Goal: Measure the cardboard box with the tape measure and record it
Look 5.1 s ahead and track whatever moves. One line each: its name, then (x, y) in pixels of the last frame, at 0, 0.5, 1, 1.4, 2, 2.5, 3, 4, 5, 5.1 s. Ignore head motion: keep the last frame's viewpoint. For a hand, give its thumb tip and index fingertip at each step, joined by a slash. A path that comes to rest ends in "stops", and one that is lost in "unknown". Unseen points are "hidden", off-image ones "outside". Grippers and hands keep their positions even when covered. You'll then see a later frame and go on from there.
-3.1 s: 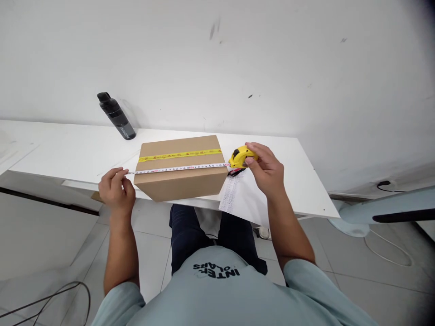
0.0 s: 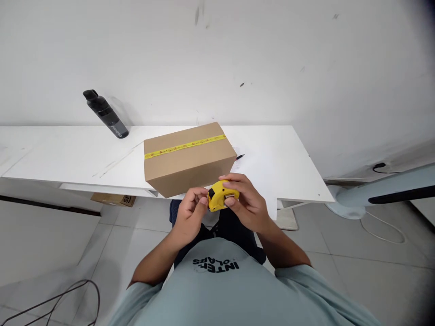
cardboard box with yellow tape: (188, 160) (188, 160) (186, 160) (183, 171) (181, 175) (182, 167) (181, 157) stops
yellow tape measure: (221, 195) (225, 218) (238, 201) (258, 212) (246, 226) (233, 185) (236, 212) (214, 207) (222, 168) (222, 168)
left hand: (206, 197)/(209, 195) (224, 234)/(220, 205) (164, 196)/(154, 187) (149, 207)/(136, 194) (129, 172)/(125, 167) (184, 208)/(172, 189) (163, 204)/(141, 186) (167, 207)/(173, 200) (154, 185)/(152, 175) (156, 186)/(153, 175)
right hand: (227, 200)/(221, 186) (226, 208)/(216, 206) (234, 183)/(226, 174) (246, 190)/(229, 176) (235, 206)/(217, 203) (229, 171)/(219, 160) (227, 190)/(217, 188) (214, 217)/(216, 194) (226, 178)/(227, 164) (226, 178)/(227, 164)

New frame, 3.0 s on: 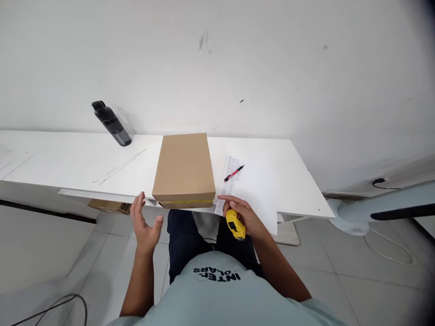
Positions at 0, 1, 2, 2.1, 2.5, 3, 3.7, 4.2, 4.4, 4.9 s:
yellow tape measure: (236, 225) (214, 219) (223, 179) (223, 180) (224, 180) (223, 182) (219, 226) (164, 225) (152, 231) (186, 215)
red and black pen: (234, 174) (234, 174) (234, 174) (234, 174) (234, 174) (234, 174) (234, 174) (234, 174) (235, 172) (252, 167)
left hand: (162, 214)/(142, 195) (166, 218)/(173, 210) (155, 194)/(154, 184) (157, 195)/(154, 184) (159, 196)/(154, 185) (152, 198)/(152, 196) (218, 238)/(213, 212) (170, 230)/(165, 214) (153, 237)/(156, 220) (196, 232)/(191, 196)
right hand: (227, 201)/(218, 199) (214, 229)/(216, 205) (226, 190)/(228, 175) (227, 190)/(228, 176) (226, 190)/(229, 175) (228, 191)/(230, 177) (225, 232)/(223, 218) (230, 188)/(223, 180) (244, 173)/(238, 163) (240, 168)/(239, 170)

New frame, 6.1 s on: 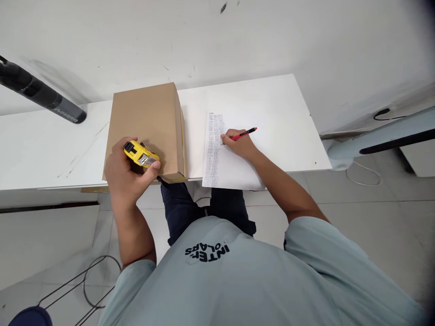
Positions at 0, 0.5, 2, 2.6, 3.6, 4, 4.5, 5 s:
yellow tape measure: (141, 155) (142, 155) (139, 157) (139, 158) (138, 161) (179, 227) (191, 207) (202, 162)
red and black pen: (241, 135) (241, 137) (241, 134) (241, 134) (216, 135) (212, 134) stops
left hand: (159, 161)/(137, 140) (159, 161)/(137, 140) (152, 163)/(137, 137) (138, 166)/(138, 142) (125, 160)/(127, 140) (177, 262)/(189, 235) (144, 215)/(144, 215) (105, 190)/(104, 182)
right hand: (220, 136)/(229, 143) (219, 136)/(229, 144) (222, 135)/(230, 144) (223, 136)/(235, 143) (219, 135)/(213, 127) (194, 229)/(166, 197) (183, 223)/(185, 194) (196, 173)/(204, 154)

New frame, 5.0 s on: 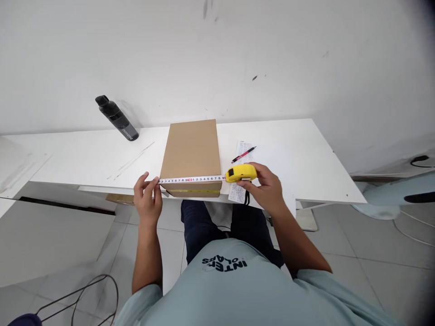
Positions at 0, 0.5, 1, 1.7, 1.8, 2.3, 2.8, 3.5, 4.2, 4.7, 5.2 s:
cardboard box with yellow tape: (192, 158) (192, 158) (192, 158) (187, 159) (185, 159) (181, 164) (187, 161) stops
yellow tape measure: (241, 173) (238, 175) (234, 199) (262, 186) (263, 184) (250, 182) (234, 190) (262, 169) (243, 162) (243, 164) (244, 168)
left hand: (157, 186)/(157, 179) (159, 186)/(159, 180) (220, 211)/(221, 208) (213, 185)/(210, 180) (198, 191)/(199, 184) (140, 188)/(143, 178) (203, 198)/(191, 183) (133, 174)/(131, 171) (145, 182)/(145, 174) (149, 177)/(145, 172) (141, 182)/(137, 181)
right hand: (236, 181)/(242, 167) (232, 181)/(238, 171) (229, 209)/(235, 197) (260, 191)/(265, 184) (261, 187)/(265, 182) (248, 186)/(251, 180) (233, 195)/(237, 187) (256, 177)/(263, 161) (241, 169)/(244, 153) (241, 171)/(245, 154) (243, 174)/(246, 160)

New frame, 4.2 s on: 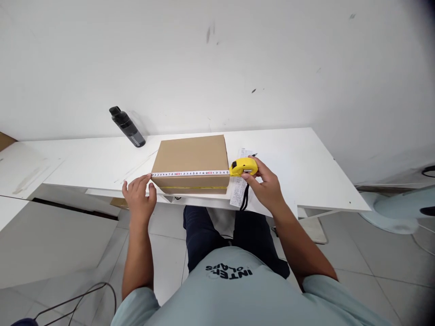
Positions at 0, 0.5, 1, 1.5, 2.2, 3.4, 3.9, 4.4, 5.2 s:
yellow tape measure: (243, 167) (243, 168) (244, 171) (226, 207) (233, 202) (245, 217) (240, 208) (245, 207) (235, 171)
left hand: (150, 184)/(151, 176) (155, 179)/(151, 175) (147, 183)/(144, 182) (219, 219)/(217, 217) (160, 194)/(161, 186) unknown
right hand: (241, 173)/(244, 158) (241, 174)/(246, 159) (243, 178)/(247, 164) (226, 210)/(227, 201) (232, 197)/(228, 187) (252, 210)/(233, 195) (251, 213)/(233, 194) (248, 214)/(238, 189) (237, 178)/(239, 157)

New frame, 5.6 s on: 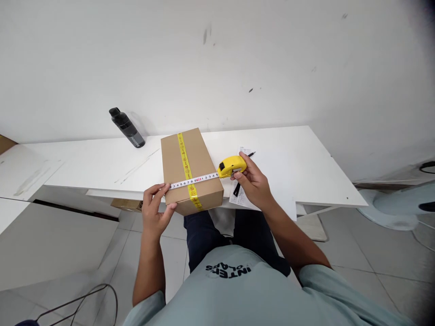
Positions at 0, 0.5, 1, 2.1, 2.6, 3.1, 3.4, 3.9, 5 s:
cardboard box with yellow tape: (191, 171) (193, 163) (187, 139) stops
yellow tape measure: (232, 167) (232, 162) (237, 189) (208, 220) (222, 216) (228, 171) (224, 171) stops
red and black pen: (247, 157) (247, 157) (247, 157) (243, 158) (238, 151) (276, 161) (267, 162) stops
left hand: (174, 200)/(169, 184) (170, 183)/(169, 173) (174, 192)/(169, 189) (201, 205)/(206, 208) (229, 210)/(230, 214) (237, 169)/(234, 171) (230, 168)/(229, 171) stops
right hand: (234, 174)/(236, 152) (233, 170)/(236, 149) (241, 195)/(245, 165) (249, 156)/(241, 149) (252, 152)/(246, 152) (264, 148)/(258, 156) (251, 155)/(259, 164) (251, 159)/(260, 167) (251, 159)/(260, 167)

